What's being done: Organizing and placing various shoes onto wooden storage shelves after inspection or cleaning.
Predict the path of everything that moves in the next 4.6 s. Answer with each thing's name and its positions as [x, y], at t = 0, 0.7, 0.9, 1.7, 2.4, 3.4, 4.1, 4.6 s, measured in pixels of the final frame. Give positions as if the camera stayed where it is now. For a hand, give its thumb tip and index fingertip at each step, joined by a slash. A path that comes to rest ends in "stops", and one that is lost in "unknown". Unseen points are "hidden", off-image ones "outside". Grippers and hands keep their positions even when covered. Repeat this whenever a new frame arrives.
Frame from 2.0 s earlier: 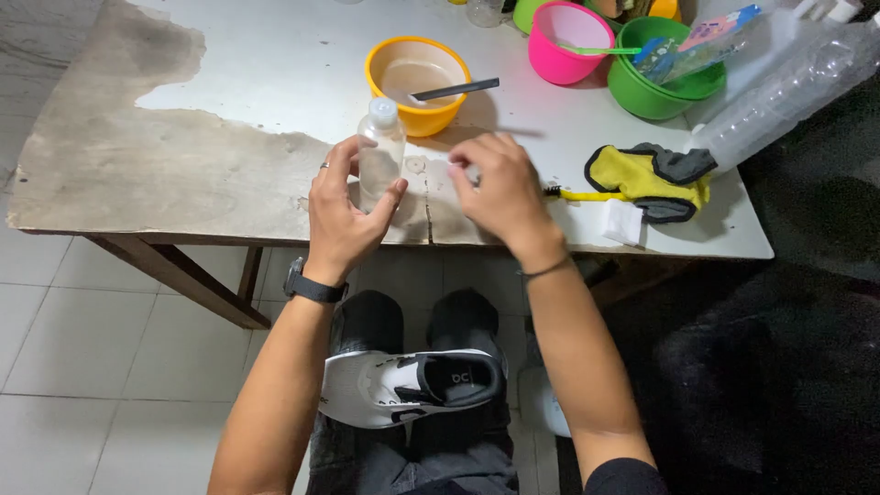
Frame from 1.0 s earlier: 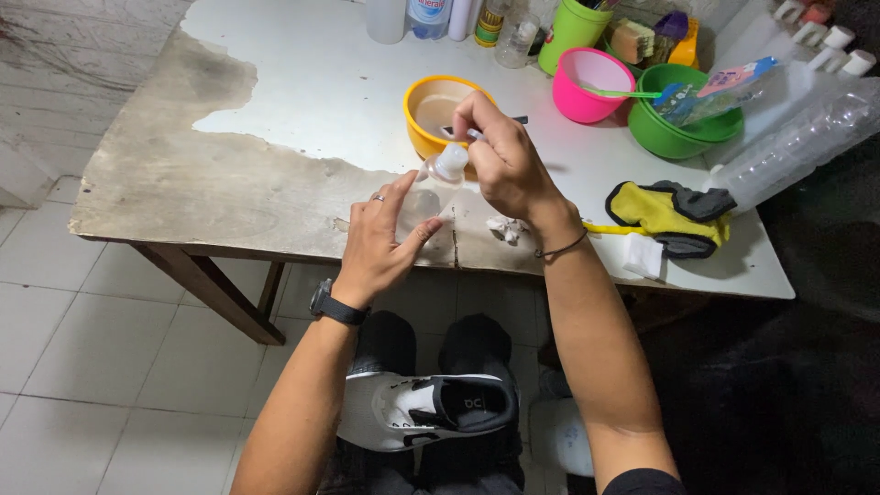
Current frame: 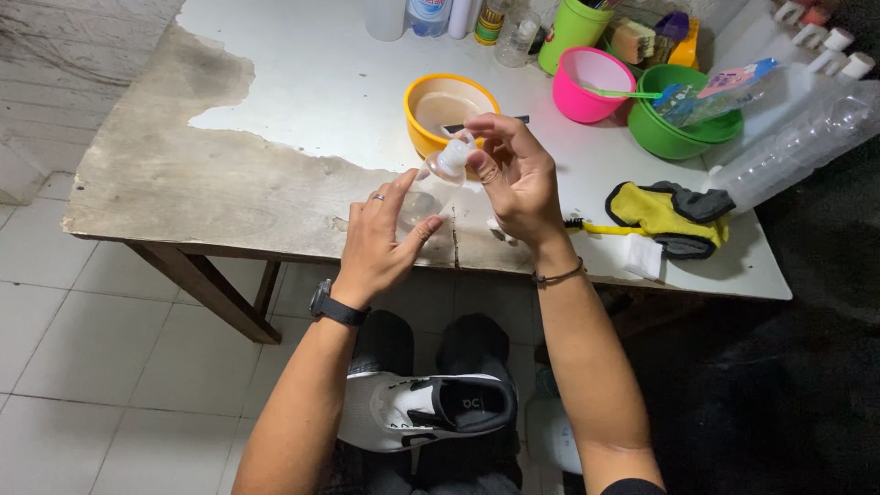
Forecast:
small clear bottle with white cap: [430, 193] [427, 191] [426, 179] [826, 250] stops
yellow and gray cloth: [667, 217] [667, 217] [667, 217] [667, 217] [661, 214] [370, 193] [356, 208] [356, 208]
white sponge block: [642, 256] [642, 256] [642, 256] [642, 256] [642, 256] [642, 256] [735, 249] [735, 267]
left hand: [442, 222]/[419, 170] [442, 219]/[418, 168] [438, 217]/[420, 164] [681, 294]/[692, 269] [623, 250]/[630, 229] [467, 237]/[404, 143] [628, 281]/[623, 257] [604, 266]/[625, 225]
right hand: [469, 153]/[467, 119] [434, 180]/[452, 148] [411, 204]/[455, 126] [811, 243]/outside [697, 255]/[697, 216] [505, 255]/[512, 237] [737, 260]/[765, 261] [626, 249]/[626, 228]

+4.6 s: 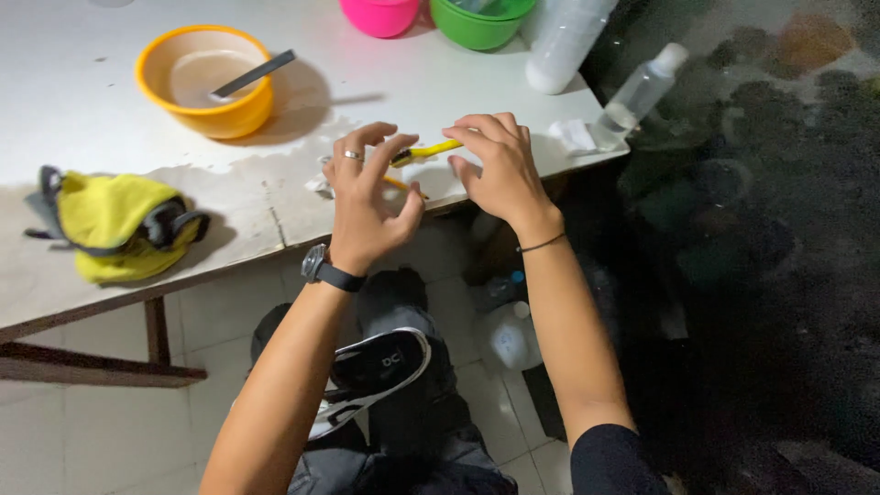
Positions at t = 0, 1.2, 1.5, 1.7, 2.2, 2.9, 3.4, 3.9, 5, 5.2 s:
yellow brush with black bristles: [433, 148] [370, 146] [359, 145] [341, 151] [330, 139] outside hidden hidden hidden hidden
thin orange pencil-like tool: [397, 184] [397, 184] [397, 184] [397, 184] [397, 184] [397, 184] [397, 184] [364, 167] [565, 126] [567, 138]
crumpled white tissue: [323, 183] [309, 174] [307, 174] [311, 180] [302, 172] [294, 170] [283, 165] [291, 169] stops
left hand: [418, 189]/[416, 139] [305, 173]/[304, 173] [327, 176]/[307, 147] [321, 180]/[323, 171] [309, 173]/[308, 169] [310, 166]/[303, 162] [299, 165]/[296, 159] [320, 178]/[291, 159] [317, 183]/[300, 165] [316, 181]/[295, 159]
right hand: [455, 160]/[445, 138] [376, 166]/[385, 165] [361, 165]/[364, 151] [351, 163]/[345, 157] [352, 142]/[338, 133] outside outside [371, 169]/[378, 158] [570, 131]/[575, 128] [421, 143]/[424, 121]

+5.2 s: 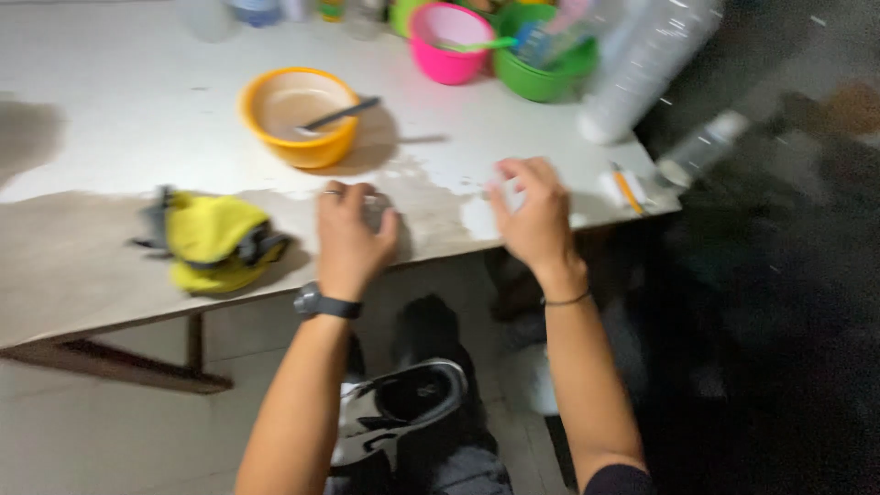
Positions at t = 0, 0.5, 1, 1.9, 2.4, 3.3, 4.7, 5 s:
yellow and gray cloth: [216, 241] [216, 241] [216, 241] [248, 237] [392, 202] [254, 248] outside outside
crumpled white tissue: [374, 209] [377, 210] [429, 196] stops
left hand: [390, 214]/[374, 194] [355, 201]/[353, 187] [358, 200]/[354, 188] [179, 211]/[196, 216] [42, 183]/[86, 213] [114, 238]/[86, 134] outside outside
right hand: [493, 188]/[499, 168] [368, 221]/[358, 194] [411, 197]/[413, 183] [284, 233]/[231, 209] [449, 133]/[432, 127] [383, 249]/[372, 168] outside outside

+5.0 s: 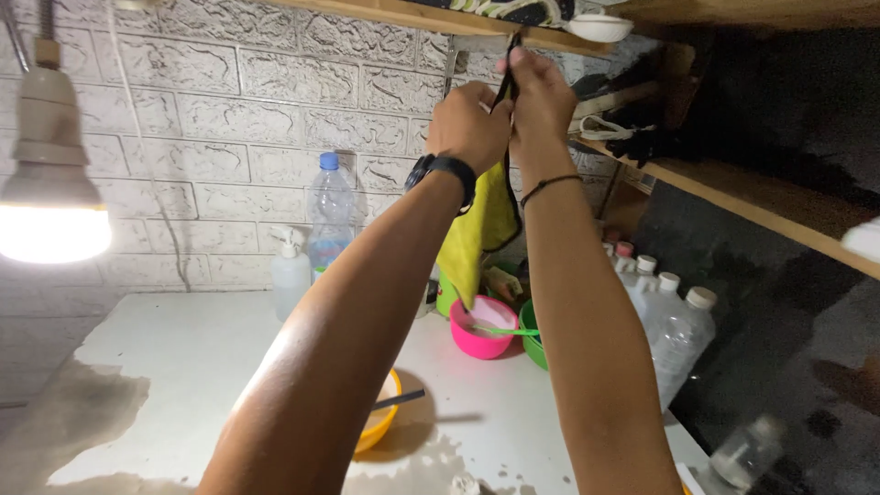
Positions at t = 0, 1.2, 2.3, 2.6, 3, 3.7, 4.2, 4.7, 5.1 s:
yellow and gray cloth: [480, 220] [457, 225] hidden hidden [471, 238] stops
left hand: [503, 104]/[496, 120] [476, 146]/[442, 170] outside outside outside [440, 22]/[425, 84] unknown
right hand: [513, 52]/[510, 56] [502, 134]/[495, 147] outside outside outside [492, 100]/[617, 34] unknown

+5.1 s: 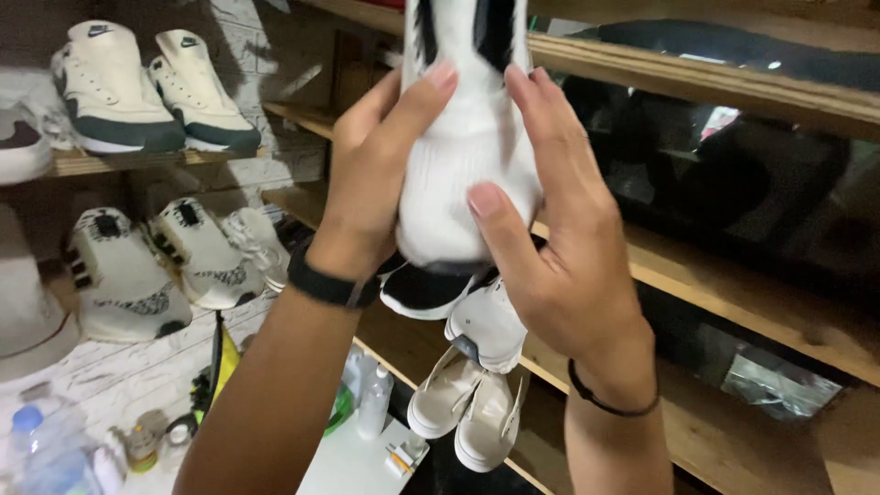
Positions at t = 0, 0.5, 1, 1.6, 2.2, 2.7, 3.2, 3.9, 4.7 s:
white sneaker with black lining: [465, 117] outside outside outside outside outside outside outside outside
white sneaker with black lining: [488, 323] [488, 323] [501, 305] [482, 305] [240, 257] outside outside outside outside
left hand: [448, 80]/[463, 62] [403, 3]/outside [478, 374]/[509, 301] [427, 369]/[457, 324] [159, 357]/[192, 264] [315, 34]/outside outside outside unknown
right hand: [482, 187]/[515, 81] [557, 33]/outside [561, 15]/outside outside outside [594, 9]/outside [595, 4]/outside [577, 7]/outside [486, 37]/[502, 14]

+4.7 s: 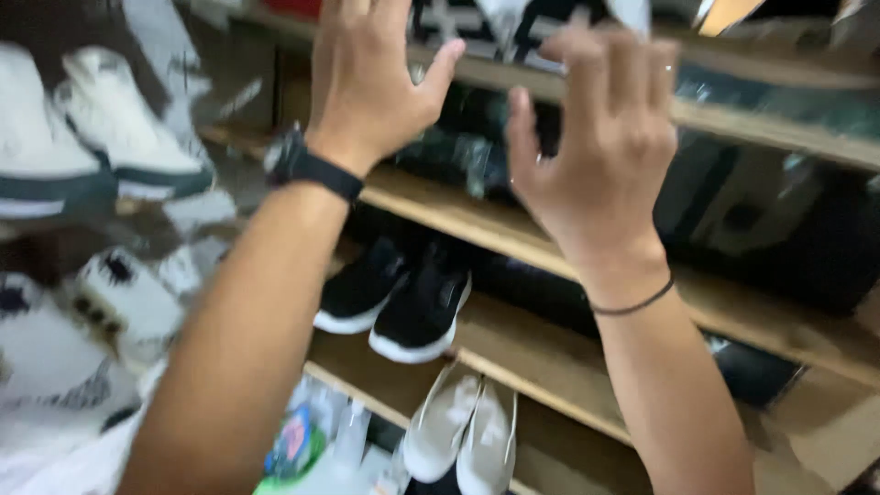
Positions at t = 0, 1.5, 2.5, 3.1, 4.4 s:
pair of black sneakers with white soles: [396, 302] [392, 306] outside outside outside
right hand: [518, 81]/[546, 61] [372, 259]/[408, 238] [276, 356]/[387, 358] outside outside

